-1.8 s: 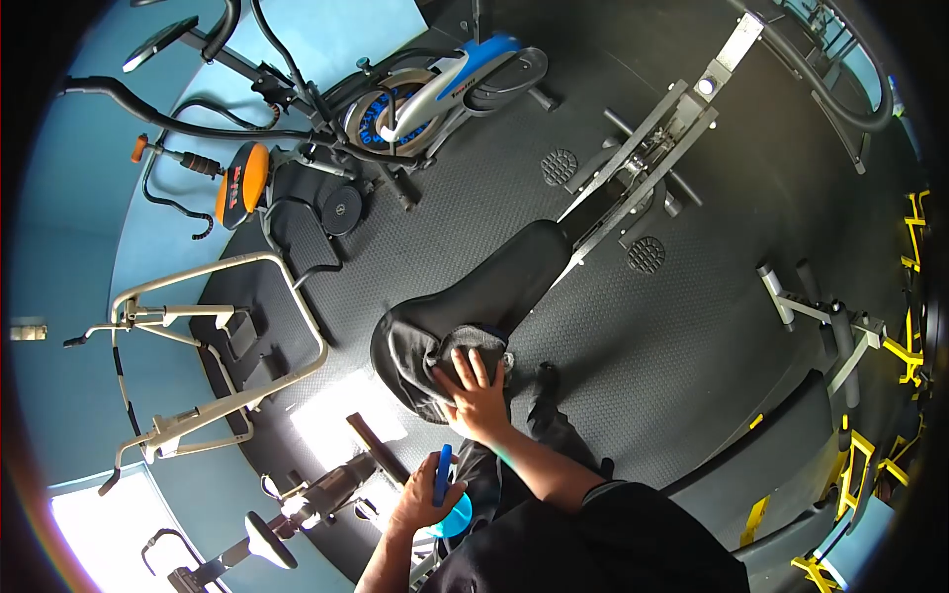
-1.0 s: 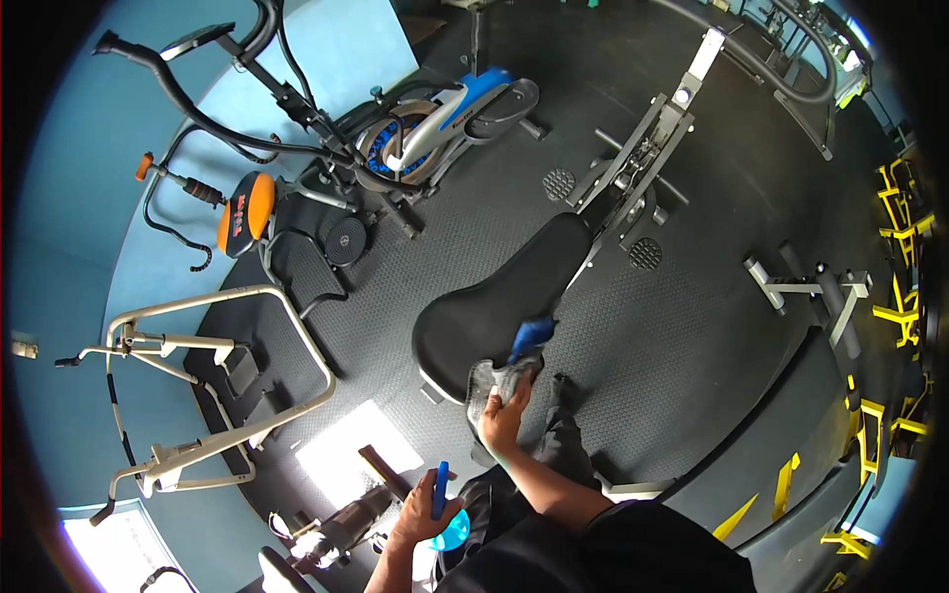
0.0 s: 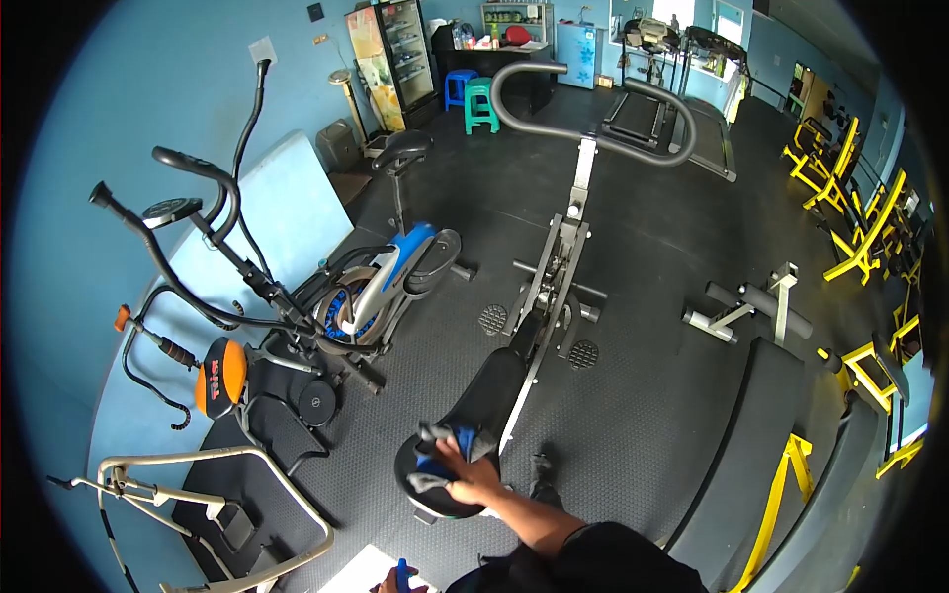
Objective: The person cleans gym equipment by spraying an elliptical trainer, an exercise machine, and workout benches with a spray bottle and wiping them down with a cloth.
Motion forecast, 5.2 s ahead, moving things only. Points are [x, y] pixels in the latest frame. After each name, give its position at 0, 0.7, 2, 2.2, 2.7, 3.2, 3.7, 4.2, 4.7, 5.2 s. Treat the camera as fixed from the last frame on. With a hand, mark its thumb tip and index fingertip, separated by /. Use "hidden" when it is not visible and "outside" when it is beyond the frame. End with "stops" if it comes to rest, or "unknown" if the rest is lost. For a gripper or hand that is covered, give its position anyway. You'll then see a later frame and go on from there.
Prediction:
gray and blue cleaning cloth: [445, 454] [565, 333] [505, 336] [515, 307] [560, 326] [573, 275] [574, 269] [559, 311] [556, 345] [529, 396]
blue spray bottle: [405, 580] [507, 463] [508, 354] [522, 356] [526, 347] [540, 328] [566, 312] [630, 401] [618, 421] [609, 416]
left hand: [426, 585]/[406, 560] [522, 452]/[504, 428] [514, 345]/[487, 350] [524, 345]/[501, 351] [534, 338]/[506, 336] [547, 323]/[528, 317] [574, 307]/[553, 299] [626, 383]/[601, 387] [612, 399]/[591, 407] [599, 403]/[583, 411]
right hand: [448, 480]/[437, 452] [551, 336]/[552, 343] [505, 338]/[520, 344] [506, 336]/[520, 342] [563, 318]/[564, 327] [577, 267]/[579, 263] [576, 268]/[577, 259] [553, 318]/[556, 317] [574, 345]/[564, 348] [541, 386]/[534, 396]

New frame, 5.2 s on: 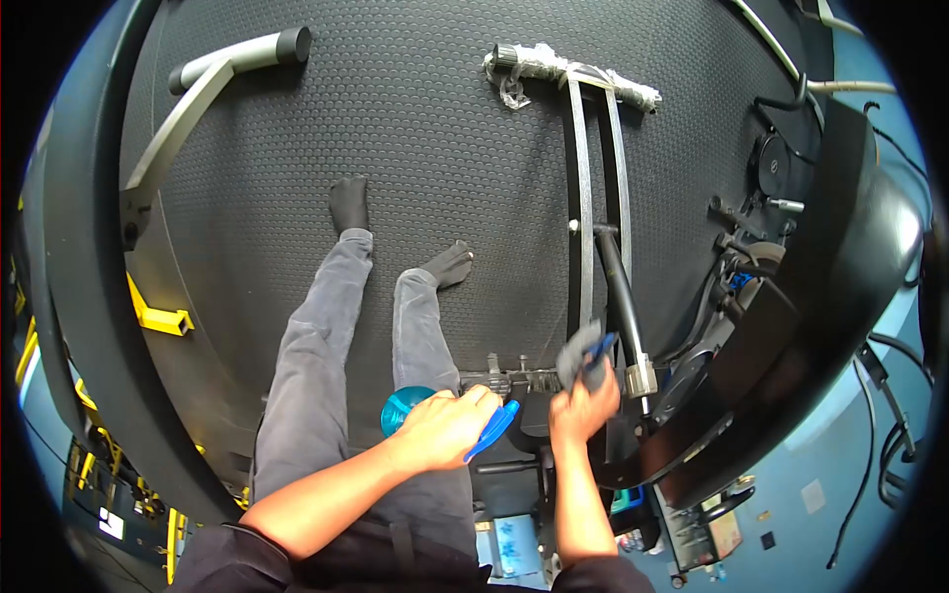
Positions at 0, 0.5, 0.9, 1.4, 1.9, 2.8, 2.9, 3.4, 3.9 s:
gray and blue cleaning cloth: [584, 356] [577, 335] [573, 194] [565, 159] [543, 90] [503, 547] [480, 561] outside outside
blue spray bottle: [430, 417] [393, 388] [394, 325] [446, 281] [427, 294] outside outside outside outside
left hand: [470, 442]/[492, 404] [431, 414]/[450, 367] [446, 343]/[458, 287] [502, 288]/[501, 238] [483, 307]/[482, 258] outside outside/[516, 592] outside outside
right hand: [568, 381]/[577, 360] [563, 354]/[572, 352] [565, 222]/[571, 211] [563, 175]/[574, 170] [542, 119]/[543, 99] [506, 562]/[503, 533] [488, 569]/[486, 549] outside outside

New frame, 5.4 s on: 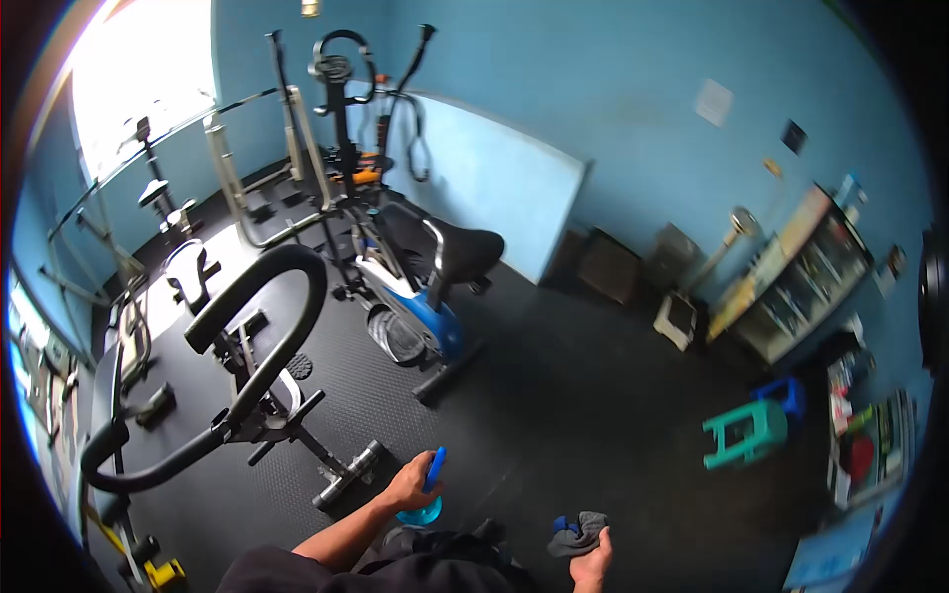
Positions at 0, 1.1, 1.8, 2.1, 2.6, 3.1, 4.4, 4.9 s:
gray and blue cleaning cloth: [577, 534] [305, 334] [263, 299] [259, 307] [245, 290] [250, 318] [251, 348] [257, 352]
blue spray bottle: [423, 500] [357, 426] [300, 345] [290, 334] [258, 294] [255, 314] [251, 313] [259, 326]
left hand: [445, 489]/[441, 460] [339, 393]/[329, 391] [290, 337]/[271, 348] [279, 329]/[264, 337] [256, 291]/[245, 299] [255, 314]/[250, 315] [253, 317]/[248, 321] [261, 326]/[253, 336]
right hand: [609, 527]/[593, 516] [302, 310]/[299, 327] [251, 285]/[251, 298] [248, 292]/[249, 305] [242, 281]/[242, 291] [247, 314]/[250, 326] [242, 349]/[245, 355] [249, 358]/[252, 364]

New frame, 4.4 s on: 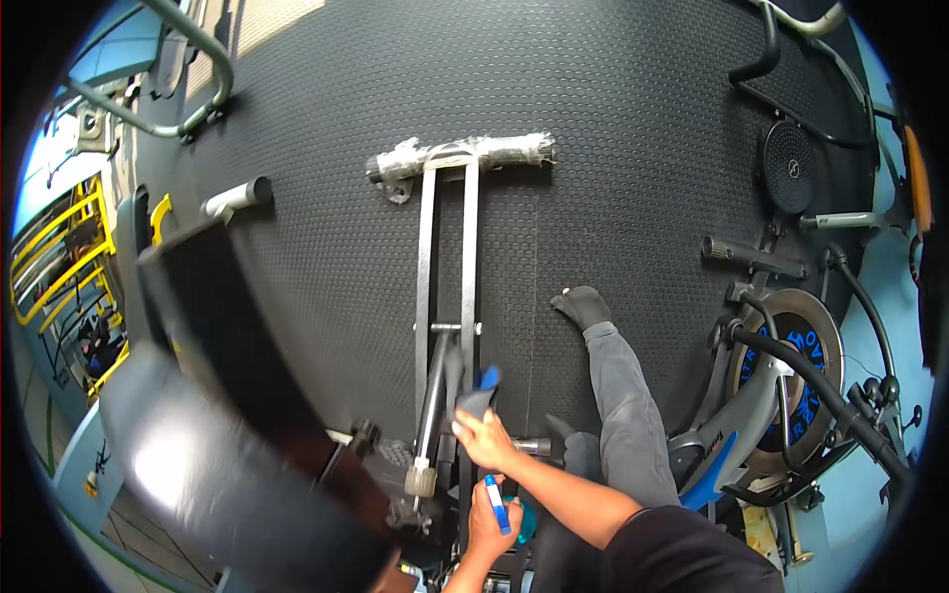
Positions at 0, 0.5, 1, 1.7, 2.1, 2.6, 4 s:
gray and blue cleaning cloth: [476, 400] [485, 445] [476, 520] [457, 509] [461, 465] [448, 556] [463, 550]
blue spray bottle: [513, 517] [508, 584] outside outside outside outside outside
left hand: [515, 503]/[498, 483] [512, 576]/[492, 560] outside/[485, 590] outside outside outside outside
right hand: [455, 418]/[456, 401] [464, 462]/[463, 443] [470, 532]/[469, 514] [449, 528]/[446, 512] [445, 485]/[444, 472] [447, 559]/[447, 559] [466, 553]/[459, 548]

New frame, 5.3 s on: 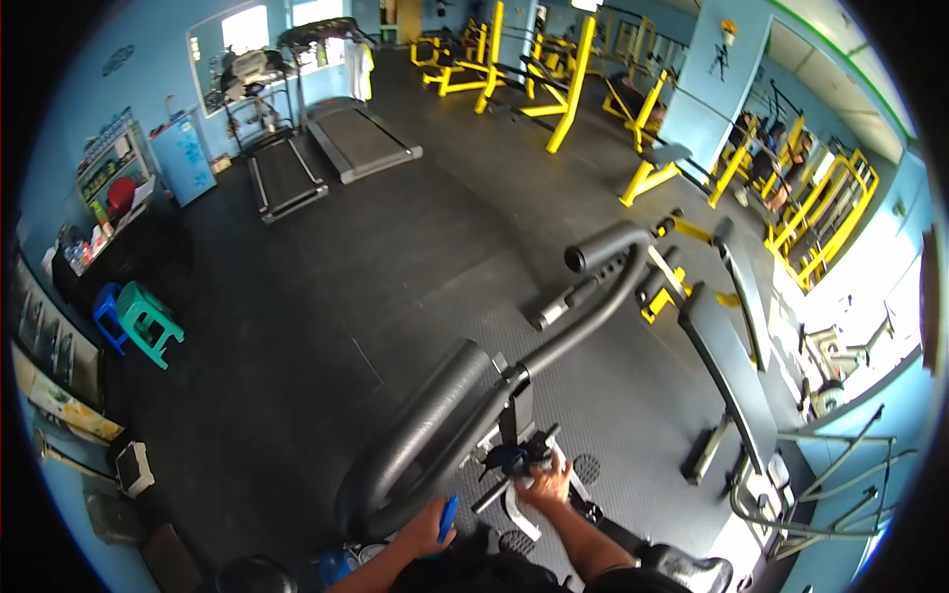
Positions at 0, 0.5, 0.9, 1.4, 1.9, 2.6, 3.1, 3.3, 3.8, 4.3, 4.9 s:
gray and blue cleaning cloth: [520, 458] [532, 468] [524, 412] [522, 404] [516, 400] [528, 410] [471, 410] [451, 452] [418, 483] [341, 523] [353, 471]
blue spray bottle: [443, 529] [469, 553] [471, 557] [465, 568] [460, 563] [442, 546] [390, 465] [395, 470] [375, 555] stops
left hand: [455, 529]/[448, 502] [482, 539]/[475, 515] [482, 542]/[471, 520] [476, 555]/[459, 533] [468, 548]/[452, 527] [443, 531]/[440, 507] [412, 477]/[410, 447] [408, 459]/[413, 442] [397, 502]/[389, 478] [376, 538]/[359, 519] [378, 538]/[359, 517]
right hand: [515, 487]/[529, 474] [530, 490]/[535, 480] [504, 425]/[533, 398] [500, 421]/[530, 394] [499, 439]/[505, 412] [506, 428]/[533, 398] [449, 433]/[466, 408] [425, 481]/[434, 467] [408, 521]/[406, 490] [360, 536]/[360, 507] [363, 440]/[357, 425]

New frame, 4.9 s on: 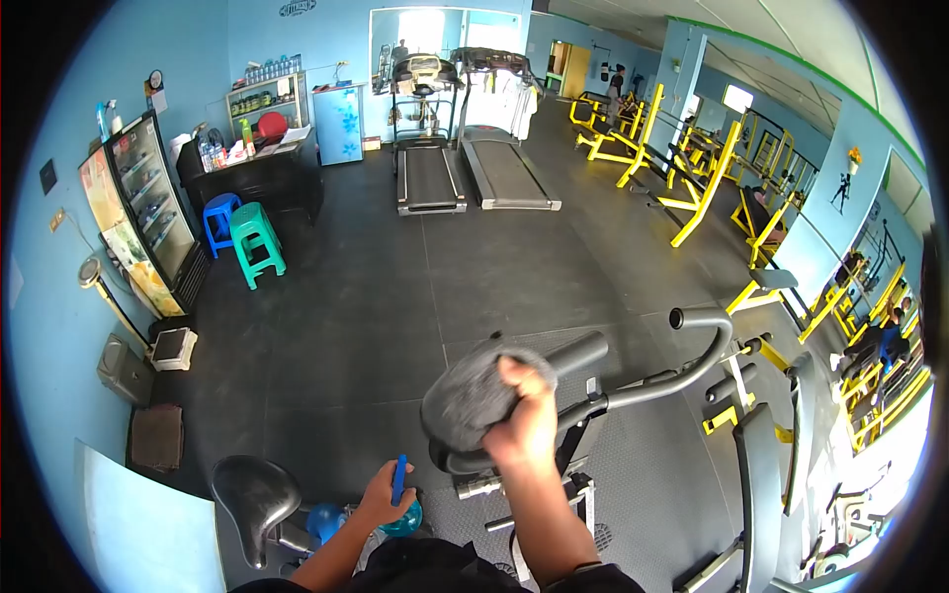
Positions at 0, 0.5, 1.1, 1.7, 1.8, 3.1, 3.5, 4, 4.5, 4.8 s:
gray and blue cleaning cloth: [477, 394] [669, 336] [598, 320] [675, 485] [702, 452] [608, 408] [641, 391] [720, 367] [677, 388] [724, 349]
blue spray bottle: [399, 507] [391, 514] [448, 425] [464, 396] [467, 387] [526, 276] [595, 294] [643, 290] [661, 287] [660, 288]
left hand: [414, 494]/[408, 469] [406, 501]/[400, 477] [469, 424]/[480, 403] [486, 394]/[498, 376] [490, 387]/[503, 368] [536, 285]/[551, 290] [600, 303]/[613, 311] [645, 300]/[656, 312] [662, 296]/[672, 306] [661, 297]/[671, 307]
right hand: [502, 370]/[498, 362] [656, 328]/[668, 316] [601, 324]/[599, 329] [700, 485]/[706, 489] [737, 445]/[751, 446] [607, 412]/[606, 433] [639, 389]/[639, 410] [707, 362]/[714, 365] [690, 374]/[692, 390] [711, 329]/[720, 338]

